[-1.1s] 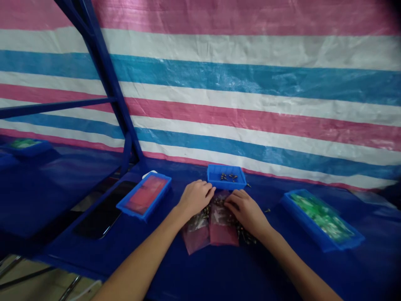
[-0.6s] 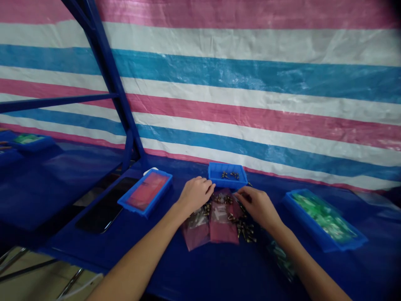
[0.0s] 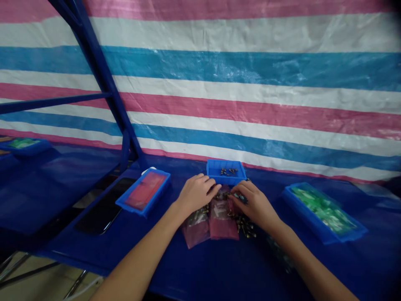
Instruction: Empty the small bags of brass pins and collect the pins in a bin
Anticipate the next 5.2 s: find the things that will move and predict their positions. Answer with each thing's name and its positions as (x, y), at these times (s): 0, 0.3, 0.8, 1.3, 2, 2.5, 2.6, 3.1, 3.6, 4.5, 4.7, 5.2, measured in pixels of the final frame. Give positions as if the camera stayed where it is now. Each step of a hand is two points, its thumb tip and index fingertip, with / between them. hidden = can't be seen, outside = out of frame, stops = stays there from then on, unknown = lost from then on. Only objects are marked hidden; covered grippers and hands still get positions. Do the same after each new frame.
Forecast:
left hand: (219, 185)/(213, 188) (220, 185)/(215, 187) (214, 182)/(209, 187) (216, 184)/(210, 188) (215, 183)/(209, 188) (214, 182)/(208, 188) (214, 183)/(208, 188) (214, 182)/(209, 186) (213, 181)/(208, 186) (216, 183)/(210, 187) (217, 183)/(211, 188) (229, 193)/(229, 191)
right hand: (233, 197)/(232, 196) (234, 183)/(233, 181) (245, 189)/(243, 191) (234, 197)/(232, 196) (238, 192)/(234, 190) (259, 186)/(258, 188) (257, 193)/(255, 193) (251, 178)/(250, 171) (255, 181)/(253, 177) (231, 199)/(231, 200) (234, 193)/(233, 193) (233, 190)/(231, 189)

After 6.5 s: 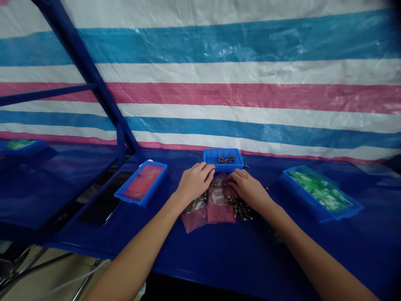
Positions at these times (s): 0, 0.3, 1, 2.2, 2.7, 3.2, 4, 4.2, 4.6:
left hand: (213, 172)/(215, 169) (221, 178)/(221, 173) (224, 180)/(225, 178) (216, 172)/(216, 171) (224, 183)/(226, 182) (226, 184)/(225, 181) (202, 165)/(206, 164) (204, 165)/(207, 165) (224, 184)/(225, 178)
right hand: (230, 183)/(229, 183) (232, 178)/(229, 176) (227, 179)/(224, 179) (228, 184)/(226, 183) (228, 184)/(224, 181) (231, 186)/(223, 182) (215, 186)/(220, 185) (218, 184)/(221, 186) (229, 185)/(224, 173)

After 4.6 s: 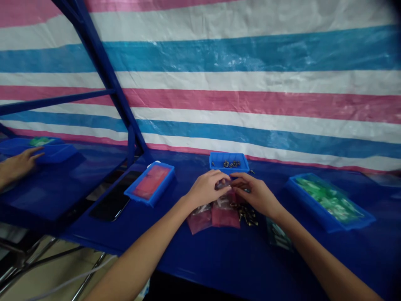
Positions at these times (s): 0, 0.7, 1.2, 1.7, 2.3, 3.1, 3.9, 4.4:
left hand: (229, 188)/(231, 182) (234, 188)/(235, 181) (211, 168)/(212, 159) (214, 172)/(216, 164) (224, 176)/(225, 175) (231, 187)/(233, 187) (213, 171)/(211, 171) (219, 174)/(216, 176)
right hand: (235, 189)/(230, 177) (236, 186)/(234, 189) (251, 178)/(252, 180) (256, 195)/(258, 194) (252, 182)/(247, 182) (238, 188)/(231, 186) (251, 190)/(252, 192) (255, 193)/(251, 193)

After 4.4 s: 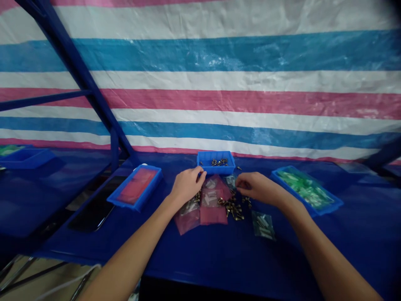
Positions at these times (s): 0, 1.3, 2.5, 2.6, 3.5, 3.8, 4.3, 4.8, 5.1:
small clear green plastic bag: (231, 181) (231, 181) (216, 181) (215, 182) (296, 170) hidden hidden hidden hidden
left hand: (205, 173)/(203, 175) (210, 169)/(213, 177) (219, 186)/(219, 176) (217, 185)/(218, 183) (212, 177)/(215, 174) (212, 177)/(214, 175) (210, 175)/(212, 172) (213, 177)/(215, 178) (222, 185)/(221, 188)
right hand: (240, 189)/(237, 189) (227, 174)/(221, 167) (225, 181)/(226, 183) (222, 185)/(220, 185) (303, 168)/(304, 169) (310, 190)/(312, 194) (267, 195)/(263, 190) (243, 187)/(245, 188) (222, 188)/(222, 188)

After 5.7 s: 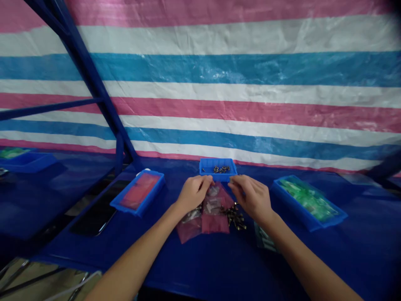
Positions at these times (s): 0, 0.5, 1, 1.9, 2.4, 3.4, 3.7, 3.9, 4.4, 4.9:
left hand: (212, 178)/(214, 187) (212, 182)/(204, 191) (221, 190)/(219, 192) (210, 175)/(210, 181) (208, 179)/(205, 183) (222, 192)/(223, 193) (207, 176)/(206, 180) (197, 173)/(197, 175) (202, 187)/(203, 185) (208, 189)/(209, 185)
right hand: (229, 184)/(225, 177) (241, 186)/(244, 189) (228, 192)/(229, 192) (231, 176)/(232, 170) (257, 191)/(255, 192) (227, 195)/(222, 192) unknown

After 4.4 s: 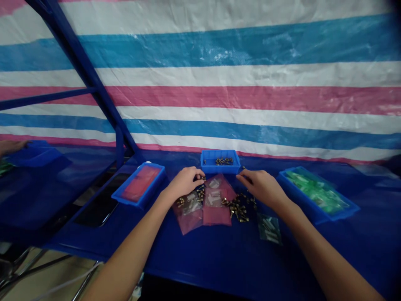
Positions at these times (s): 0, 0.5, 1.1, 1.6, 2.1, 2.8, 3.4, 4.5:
left hand: (203, 180)/(205, 178) (209, 182)/(211, 178) (204, 170)/(201, 173) (197, 176)/(195, 176) (202, 178)/(202, 180) (215, 183)/(215, 181) (207, 163)/(209, 165) (200, 186)/(197, 185)
right hand: (240, 176)/(242, 181) (227, 185)/(220, 179) (256, 159)/(255, 150) (237, 171)/(237, 161) (228, 183)/(225, 181) (225, 186)/(219, 179) (241, 175)/(236, 169) (226, 186)/(231, 193)

